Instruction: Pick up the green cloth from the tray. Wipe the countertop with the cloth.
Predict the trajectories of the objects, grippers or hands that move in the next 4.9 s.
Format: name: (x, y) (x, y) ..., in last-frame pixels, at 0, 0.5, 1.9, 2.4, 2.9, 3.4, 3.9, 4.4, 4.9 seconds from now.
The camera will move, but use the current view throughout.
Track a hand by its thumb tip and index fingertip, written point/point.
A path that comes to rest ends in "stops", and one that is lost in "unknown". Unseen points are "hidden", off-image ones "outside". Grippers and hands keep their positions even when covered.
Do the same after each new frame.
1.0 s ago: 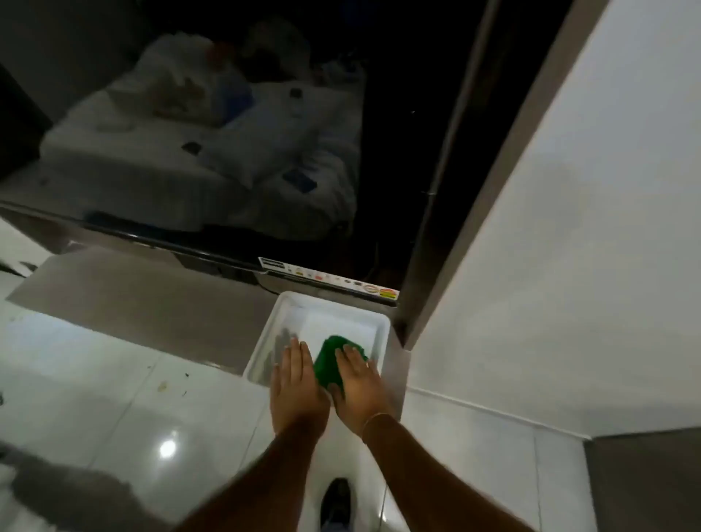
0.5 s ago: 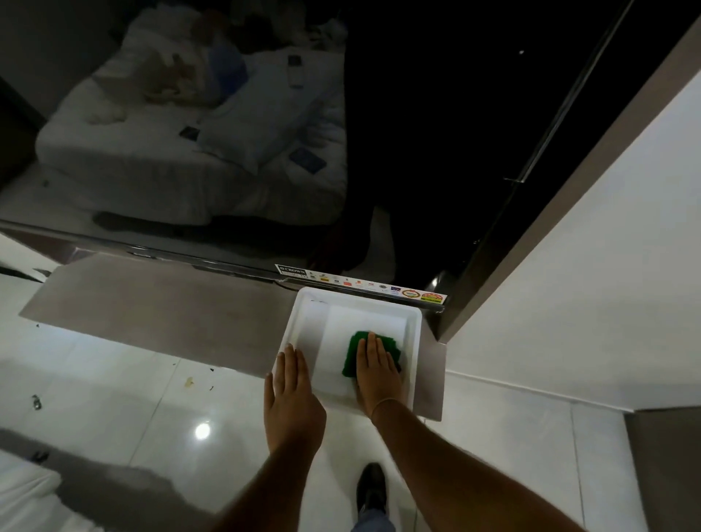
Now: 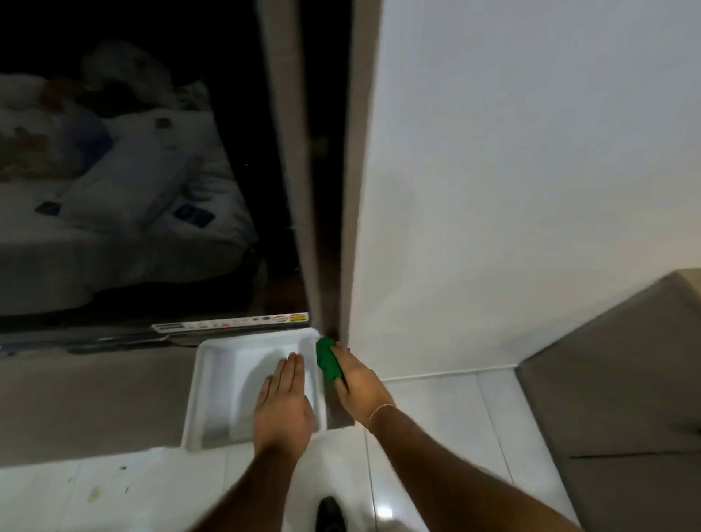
green cloth: (329, 359) (608, 432) outside outside outside outside outside outside outside
left hand: (301, 395)/(291, 354) (588, 424)/(587, 380) outside outside outside outside outside outside outside
right hand: (335, 375)/(332, 344) (618, 461)/(615, 424) outside outside outside outside outside outside outside

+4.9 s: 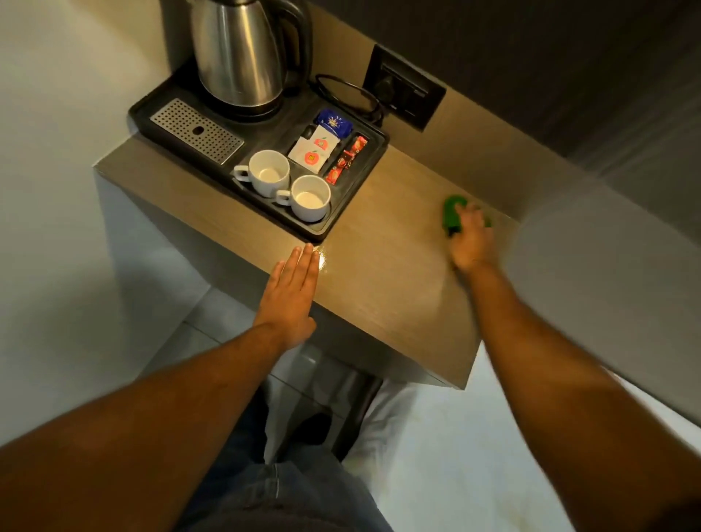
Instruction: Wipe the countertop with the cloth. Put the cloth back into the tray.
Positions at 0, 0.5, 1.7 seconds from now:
green cloth: (463, 216) (450, 241) outside
left hand: (312, 316)/(311, 251) (307, 277)/(303, 232) outside
right hand: (463, 236)/(466, 207) (445, 268)/(458, 236) outside

